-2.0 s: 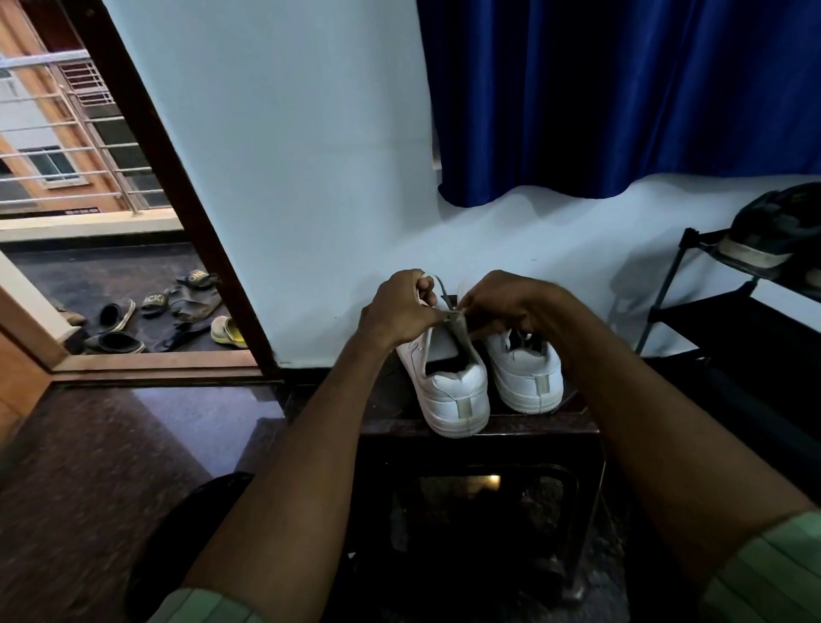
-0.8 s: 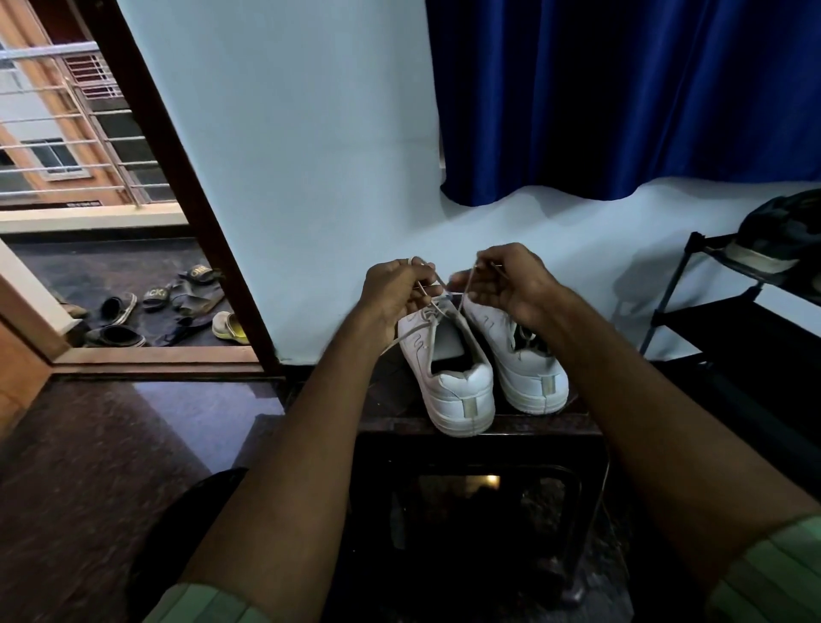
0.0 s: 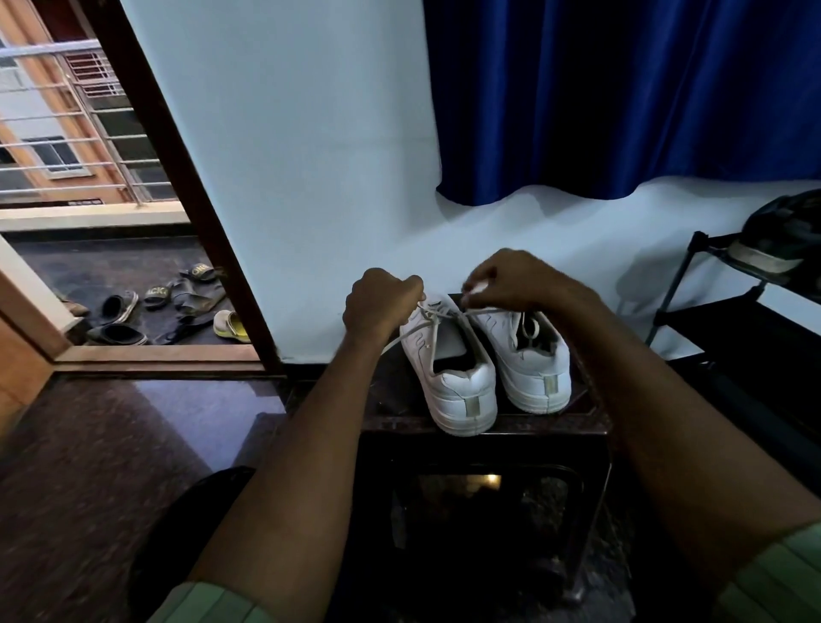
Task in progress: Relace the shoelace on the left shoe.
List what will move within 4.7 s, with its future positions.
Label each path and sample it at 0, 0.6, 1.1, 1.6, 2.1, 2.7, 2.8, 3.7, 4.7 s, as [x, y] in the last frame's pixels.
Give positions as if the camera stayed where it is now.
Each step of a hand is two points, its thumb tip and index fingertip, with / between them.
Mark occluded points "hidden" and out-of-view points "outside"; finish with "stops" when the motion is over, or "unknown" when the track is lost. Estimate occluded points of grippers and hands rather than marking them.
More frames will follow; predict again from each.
white shoelace: [432, 313] [436, 315] [439, 312] [440, 312] [430, 300] [445, 303] [444, 302] [436, 297] [463, 300]
left hand: [416, 287]/[418, 303] [425, 307]/[413, 327] [428, 309]/[409, 324] [433, 310]/[418, 322] [424, 256]/[429, 270] [418, 241]/[416, 271] [414, 243]/[412, 274] [437, 301]/[443, 294] [471, 324]/[458, 313]
right hand: [464, 302]/[466, 297] [481, 248]/[495, 254] [487, 281]/[509, 279] [467, 314]/[456, 310] [470, 307]/[465, 311] [481, 261]/[470, 262] [474, 269]/[473, 255] [456, 314]/[471, 319] [484, 319]/[474, 323]

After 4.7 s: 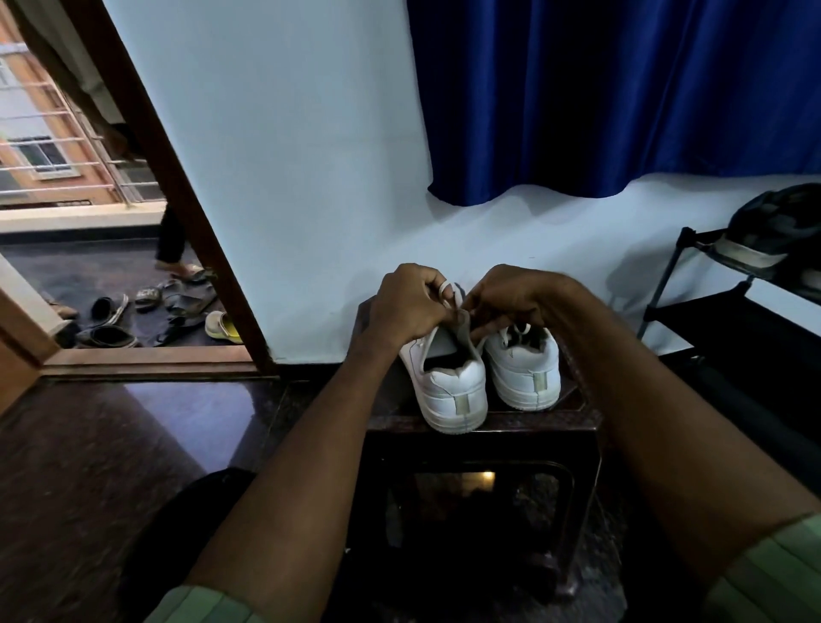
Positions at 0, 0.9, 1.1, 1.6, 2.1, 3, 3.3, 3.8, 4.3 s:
white shoelace: [453, 298] [434, 307] [432, 308] [443, 313] [472, 301] [460, 302] [451, 284] [454, 248] [443, 285]
left hand: [461, 322]/[447, 312] [427, 254]/[423, 276] [411, 265]/[400, 290] [442, 275]/[438, 288] [459, 283]/[430, 322] [458, 273]/[464, 294] [446, 239]/[458, 260] [436, 247]/[430, 255] [451, 249]/[458, 273]
right hand: [474, 318]/[464, 321] [482, 302]/[499, 304] [476, 296]/[484, 303] [492, 314]/[505, 312] [503, 231]/[511, 258] [491, 325]/[491, 311] [458, 275]/[464, 267] [472, 212]/[478, 230] [455, 238]/[448, 248]

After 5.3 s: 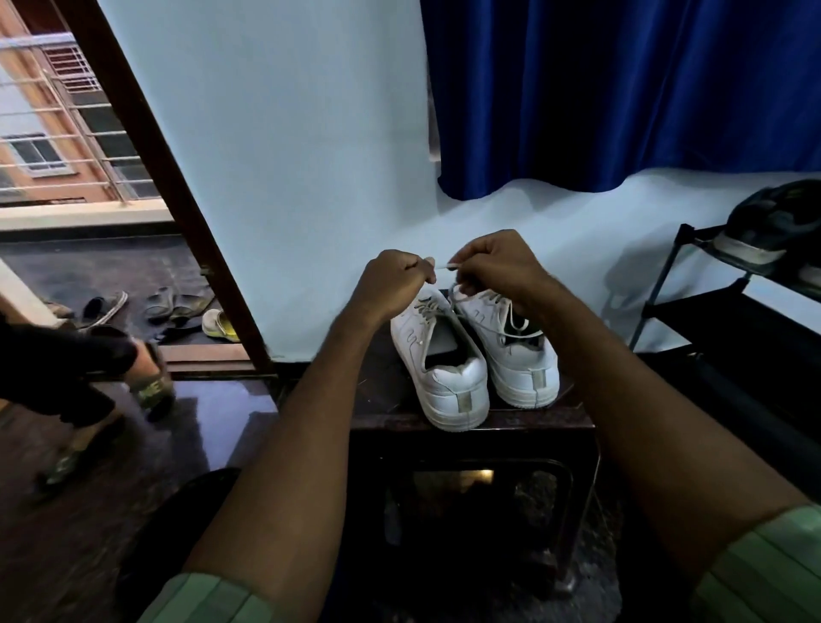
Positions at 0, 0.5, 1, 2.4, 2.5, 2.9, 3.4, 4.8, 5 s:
white sneaker: [439, 360] [439, 360] [443, 362] [441, 361] [441, 359] [440, 360] [439, 358] [422, 349] [427, 337]
white shoelace: [434, 295] [432, 303] [420, 312] [420, 312] [412, 315] [407, 320] [422, 306] [409, 300] [408, 284]
left hand: [431, 261]/[433, 287] [444, 279]/[426, 293] [408, 334]/[410, 329] [389, 325]/[399, 328] [378, 319]/[389, 323] [394, 304]/[393, 318] [404, 244]/[393, 281] [371, 272]/[372, 288] [360, 260]/[360, 277]
right hand: [467, 273]/[455, 272] [445, 288]/[442, 289] [439, 316]/[431, 313] [439, 322]/[429, 319] [445, 319]/[435, 316] [446, 320]/[437, 305] [441, 315]/[446, 293] [460, 247]/[473, 266] [471, 225]/[481, 249]

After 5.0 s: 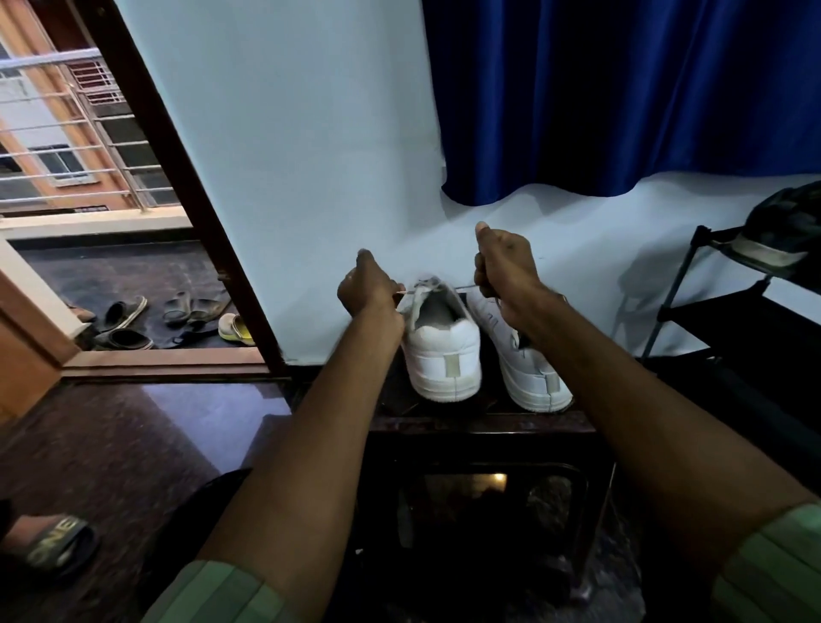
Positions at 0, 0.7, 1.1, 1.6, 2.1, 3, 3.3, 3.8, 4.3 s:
white sneaker: [440, 340] [451, 361] stops
white shoelace: [421, 288] [440, 306] [441, 307] [445, 300] [439, 306] [429, 286] [451, 307] [439, 285] [437, 283]
left hand: [374, 265]/[374, 282] [408, 254]/[396, 296] [407, 240]/[409, 271] [400, 235]/[404, 257] [400, 237]/[406, 262] [389, 230]/[397, 232] [432, 247]/[439, 257] [402, 285]/[395, 284] [411, 286]/[403, 285]
right hand: [484, 230]/[494, 253] [464, 252]/[488, 274] [461, 260]/[455, 261] [468, 278]/[468, 276] [491, 263]/[483, 271] [436, 298]/[430, 297] [475, 256]/[470, 242] [482, 280]/[480, 275] [476, 273]/[470, 270]

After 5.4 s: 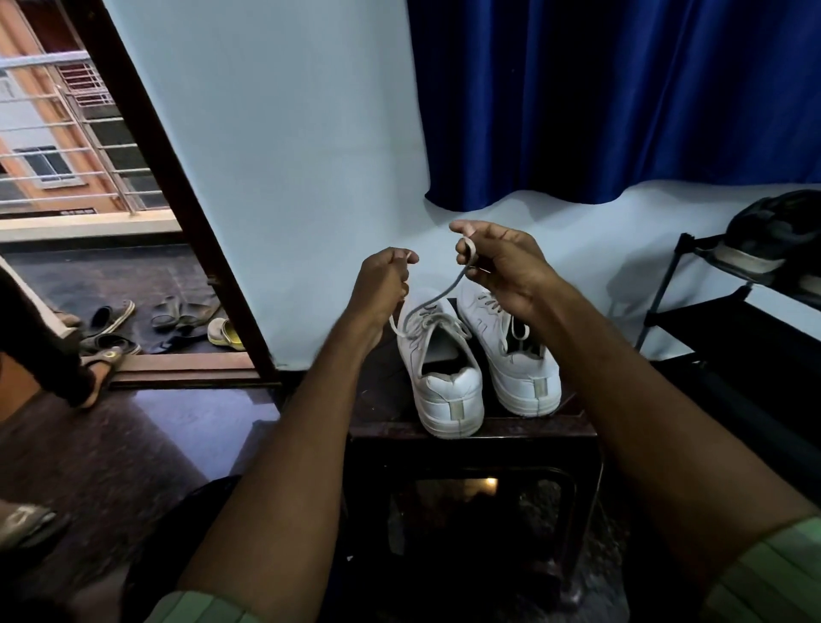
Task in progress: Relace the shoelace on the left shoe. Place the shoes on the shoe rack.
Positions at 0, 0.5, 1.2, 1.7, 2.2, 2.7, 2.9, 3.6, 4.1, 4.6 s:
white sneaker: [440, 367] [440, 367] [440, 367] [440, 367] [440, 367] [440, 367] [440, 367] [454, 404] [458, 349] [428, 367]
white shoelace: [435, 299] [427, 307] [429, 296] [427, 295] [427, 291] [438, 185] [433, 110] outside [453, 70] [427, 176]
left hand: [397, 263]/[417, 268] [402, 262]/[421, 266] [430, 271]/[433, 263] [425, 262]/[427, 257] [432, 247]/[445, 269] [423, 58]/[444, 97] outside outside outside [410, 92]/[413, 113]
right hand: [465, 234]/[453, 231] [434, 276]/[433, 269] [438, 279]/[442, 271] [428, 272]/[424, 276] [435, 256]/[426, 251] [425, 53]/[408, 55] outside outside [473, 2]/[466, 11] [440, 166]/[429, 137]

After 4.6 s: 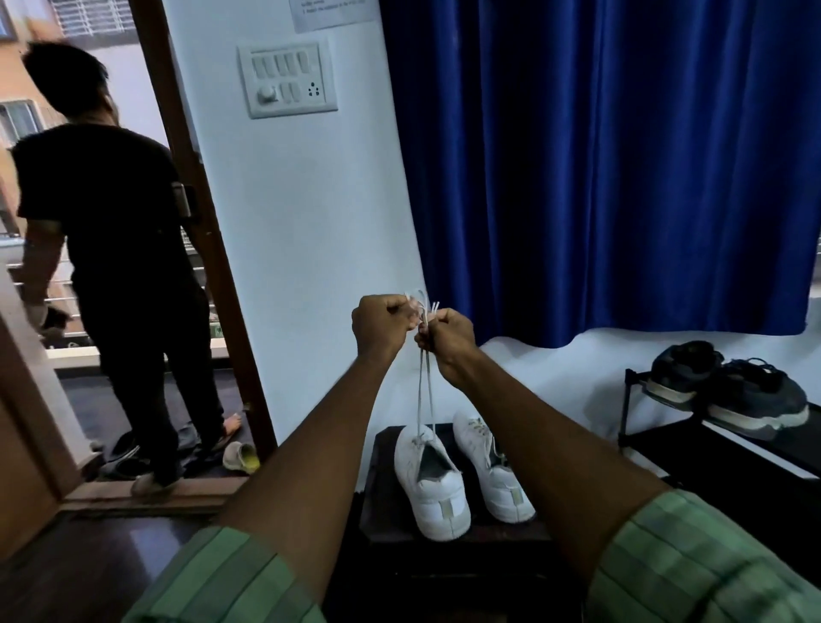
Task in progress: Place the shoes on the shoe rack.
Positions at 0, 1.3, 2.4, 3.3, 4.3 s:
white sneaker: [431, 482] [439, 490] [437, 485] [444, 460] [767, 449]
white sneaker: [495, 470] [495, 470] [485, 466] [492, 460] outside
white shoelace: [425, 366] [429, 458] stops
left hand: [415, 305]/[417, 315] [428, 486]/[436, 480] [426, 478]/[400, 468] [419, 456]/[438, 460] [763, 419]/[781, 416]
right hand: [434, 340]/[426, 327] [452, 480]/[434, 476] [480, 453]/[501, 455] [447, 496]/[456, 472] [814, 473]/outside

